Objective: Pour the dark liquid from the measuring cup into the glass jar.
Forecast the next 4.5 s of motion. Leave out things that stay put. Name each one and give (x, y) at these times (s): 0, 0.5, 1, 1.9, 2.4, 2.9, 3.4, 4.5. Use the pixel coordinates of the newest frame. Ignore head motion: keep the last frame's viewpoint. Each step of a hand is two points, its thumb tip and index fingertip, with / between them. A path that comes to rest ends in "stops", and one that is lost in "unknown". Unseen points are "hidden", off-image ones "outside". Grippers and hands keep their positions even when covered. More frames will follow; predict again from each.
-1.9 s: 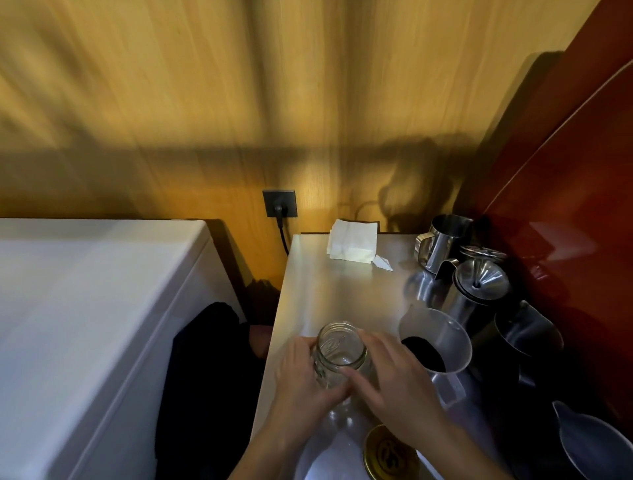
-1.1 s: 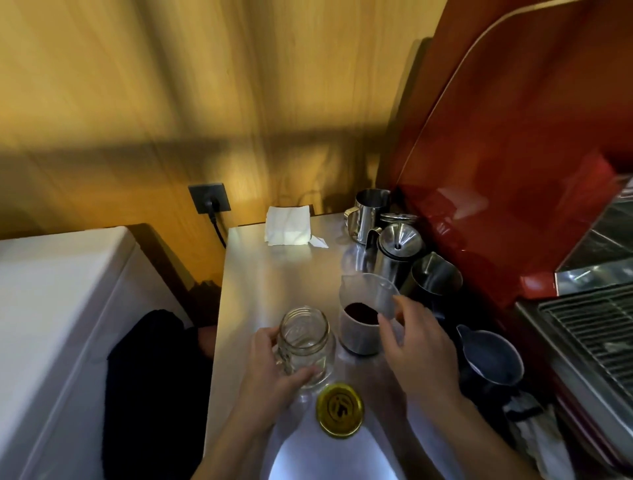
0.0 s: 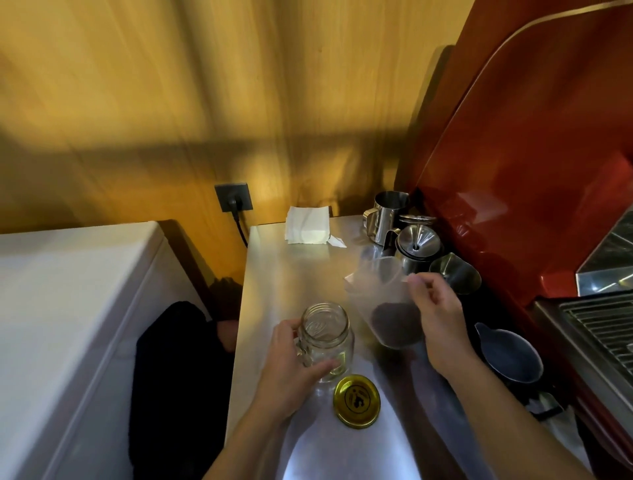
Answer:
clear plastic measuring cup: (389, 306) (380, 278) (362, 275) (338, 280) (330, 277) (326, 275) (322, 272) (322, 271)
left hand: (340, 363)/(310, 323) (340, 359)/(310, 322) (333, 355)/(305, 320) (337, 353)/(304, 317) stops
right hand: (408, 276)/(404, 284) (395, 239)/(388, 248) (348, 241)/(352, 242) (312, 268)/(322, 256) (305, 277)/(315, 258) (303, 282)/(312, 262) (300, 293)/(311, 270) (305, 291)/(312, 268)

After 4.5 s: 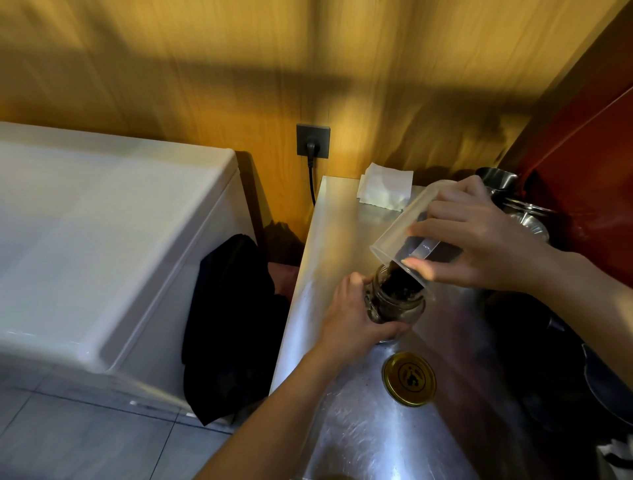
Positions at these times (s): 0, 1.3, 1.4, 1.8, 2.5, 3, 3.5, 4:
clear plastic measuring cup: (420, 239) (419, 239) (418, 238) (415, 236) (418, 238) (419, 241) (425, 240) (451, 236)
right hand: (405, 255)/(413, 232) (405, 256)/(411, 233) (402, 259)/(411, 236) (401, 262)/(411, 240) (407, 267)/(413, 243) (409, 271)/(417, 249) (413, 271)/(419, 247) (433, 245)/(440, 224)

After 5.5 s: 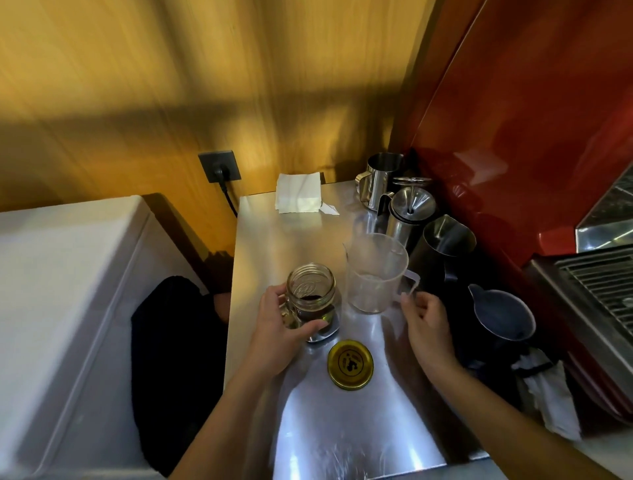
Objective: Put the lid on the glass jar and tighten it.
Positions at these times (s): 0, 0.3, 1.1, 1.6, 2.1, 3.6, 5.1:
gold metal jar lid: (350, 364) (350, 364) (373, 295) (312, 285) (309, 286) (304, 287) (305, 293)
left hand: (325, 324)/(296, 285) (325, 323)/(295, 287) (325, 326)/(293, 289) (323, 325)/(294, 288) (324, 325)/(294, 291) (323, 329)/(297, 293) (313, 333)/(302, 286)
right hand: (402, 295)/(409, 293) (349, 356)/(366, 310) (352, 318)/(363, 273) (297, 308)/(303, 253) (303, 308)/(288, 260) (278, 314)/(304, 268) (297, 319)/(284, 278)

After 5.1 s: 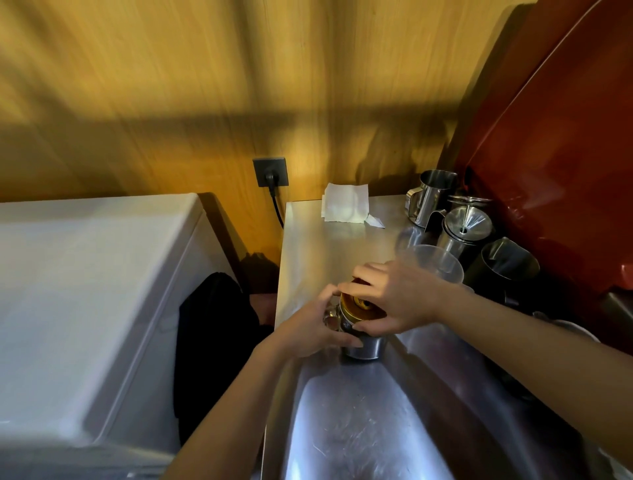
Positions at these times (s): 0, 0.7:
left hand: (366, 343)/(355, 294) (381, 341)/(357, 297)
right hand: (354, 326)/(341, 285) (346, 324)/(353, 293)

